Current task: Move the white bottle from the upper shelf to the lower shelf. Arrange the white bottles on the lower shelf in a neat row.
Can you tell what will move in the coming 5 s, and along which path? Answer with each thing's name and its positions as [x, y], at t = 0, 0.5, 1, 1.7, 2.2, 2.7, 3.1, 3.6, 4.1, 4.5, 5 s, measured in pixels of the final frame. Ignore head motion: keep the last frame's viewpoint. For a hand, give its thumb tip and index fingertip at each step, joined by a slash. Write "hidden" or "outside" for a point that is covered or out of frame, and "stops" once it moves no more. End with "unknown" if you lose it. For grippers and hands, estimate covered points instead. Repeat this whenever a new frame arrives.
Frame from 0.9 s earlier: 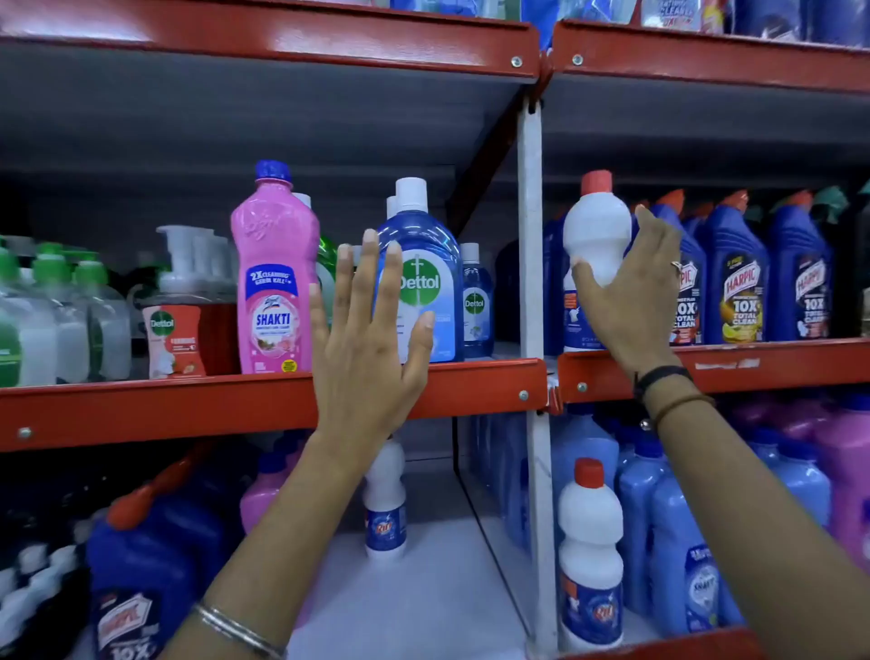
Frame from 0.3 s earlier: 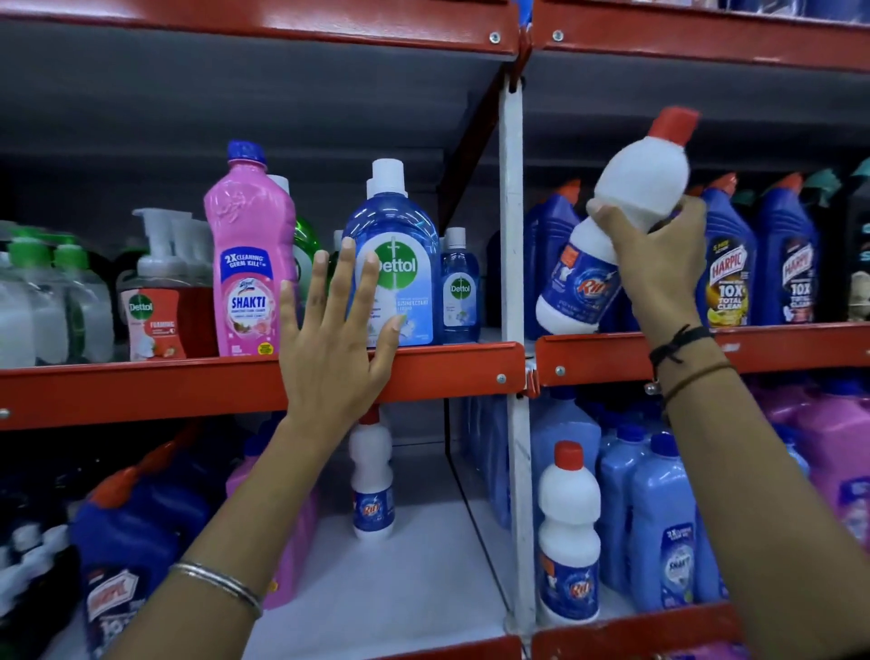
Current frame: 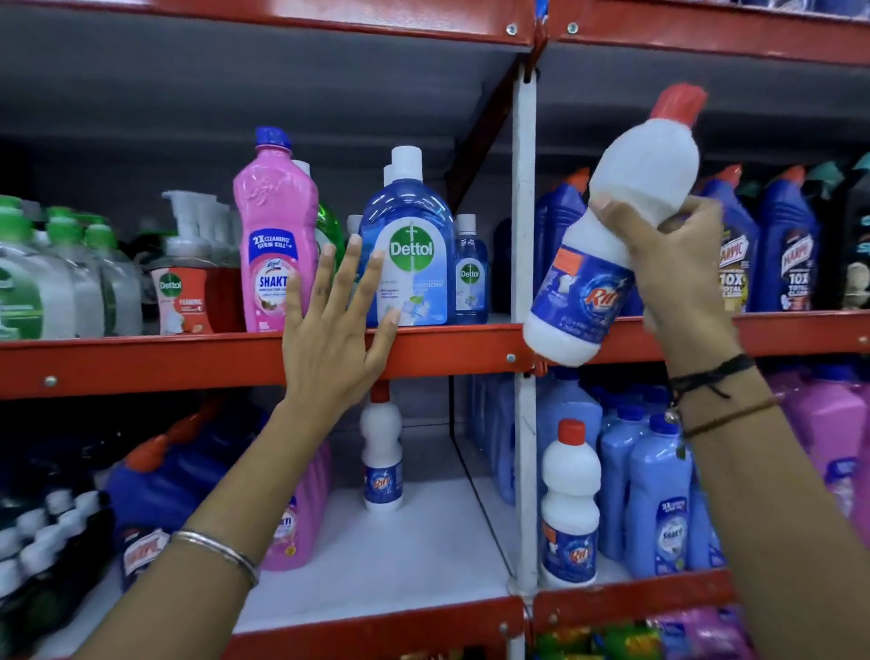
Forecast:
white Rin bottle with red cap: [614, 231] [425, 449] [385, 473] [378, 472] stops
white Rin bottle with red cap: [570, 504] [570, 504] [570, 504] [570, 504] [570, 504] [567, 509] [524, 495] [389, 500] [374, 503] [367, 511] [367, 511]
left hand: [391, 310]/[372, 249] [368, 310]/[349, 251] [367, 313]/[347, 258] [366, 313]/[346, 258] [365, 311]/[349, 256] [365, 310]/[347, 254] [364, 310]/[346, 254] [365, 312]/[347, 256] [366, 312]/[348, 256] [349, 316]/[331, 255] [209, 314]/[179, 252]
right hand: [598, 194]/[653, 193] [398, 458]/[446, 408] [363, 470]/[403, 439] [357, 469]/[398, 447] [566, 473]/[611, 469] [538, 509]/[591, 478] [499, 487]/[557, 463] [362, 499]/[412, 469] [347, 501]/[400, 474] [357, 501]/[419, 465] [225, 278]/[305, 233]

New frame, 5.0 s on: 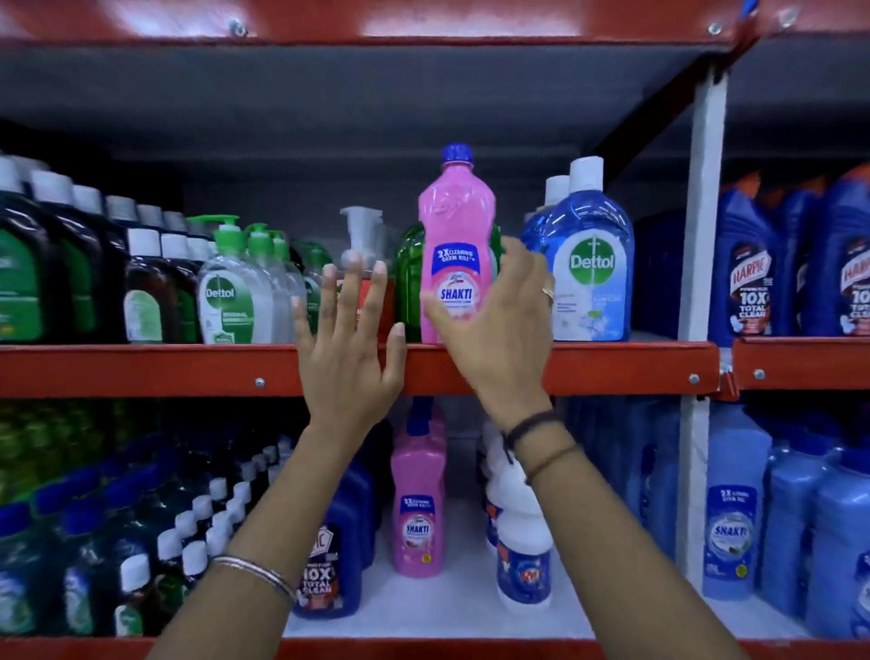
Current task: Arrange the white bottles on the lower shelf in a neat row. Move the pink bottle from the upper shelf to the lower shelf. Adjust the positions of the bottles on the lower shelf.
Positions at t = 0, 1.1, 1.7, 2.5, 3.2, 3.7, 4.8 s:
pink Shakti bottle with blue cap: [457, 245] [492, 355] [425, 521] [416, 522] stops
left hand: [396, 323]/[373, 264] [382, 336]/[363, 280] [381, 335]/[364, 283] [374, 352]/[366, 303] [516, 548]/[518, 510] [484, 532]/[507, 508] [385, 548]/[389, 496]
right hand: [425, 289]/[498, 245] [420, 390]/[517, 368] [380, 540]/[448, 517] [415, 545]/[456, 517] [588, 538]/[550, 532] [585, 530]/[543, 529] [466, 533]/[441, 514]

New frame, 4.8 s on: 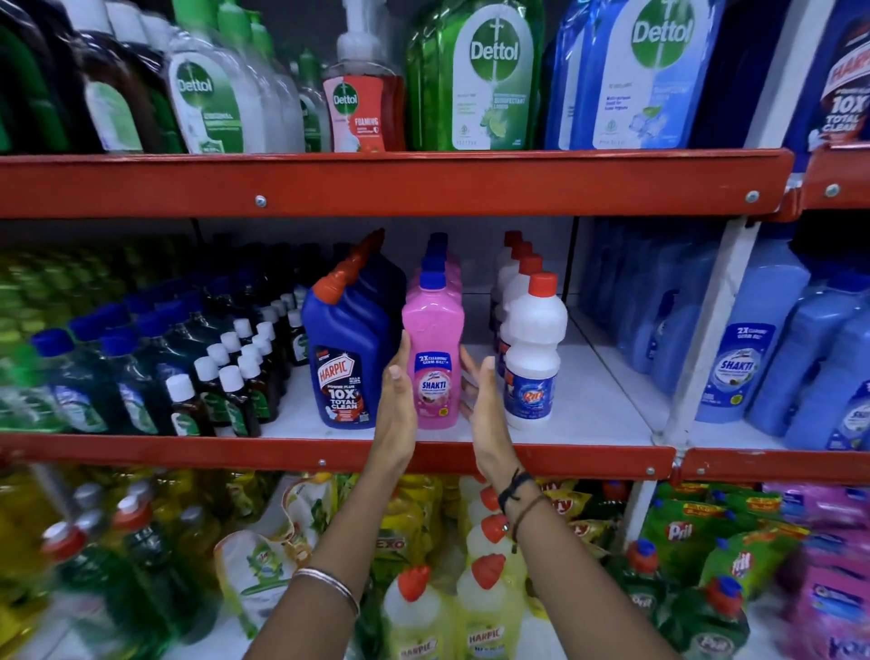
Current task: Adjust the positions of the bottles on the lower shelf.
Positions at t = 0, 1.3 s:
left hand: [404, 363]/[405, 327] [285, 368]/[304, 329]
right hand: [480, 360]/[456, 345] [393, 360]/[378, 348]

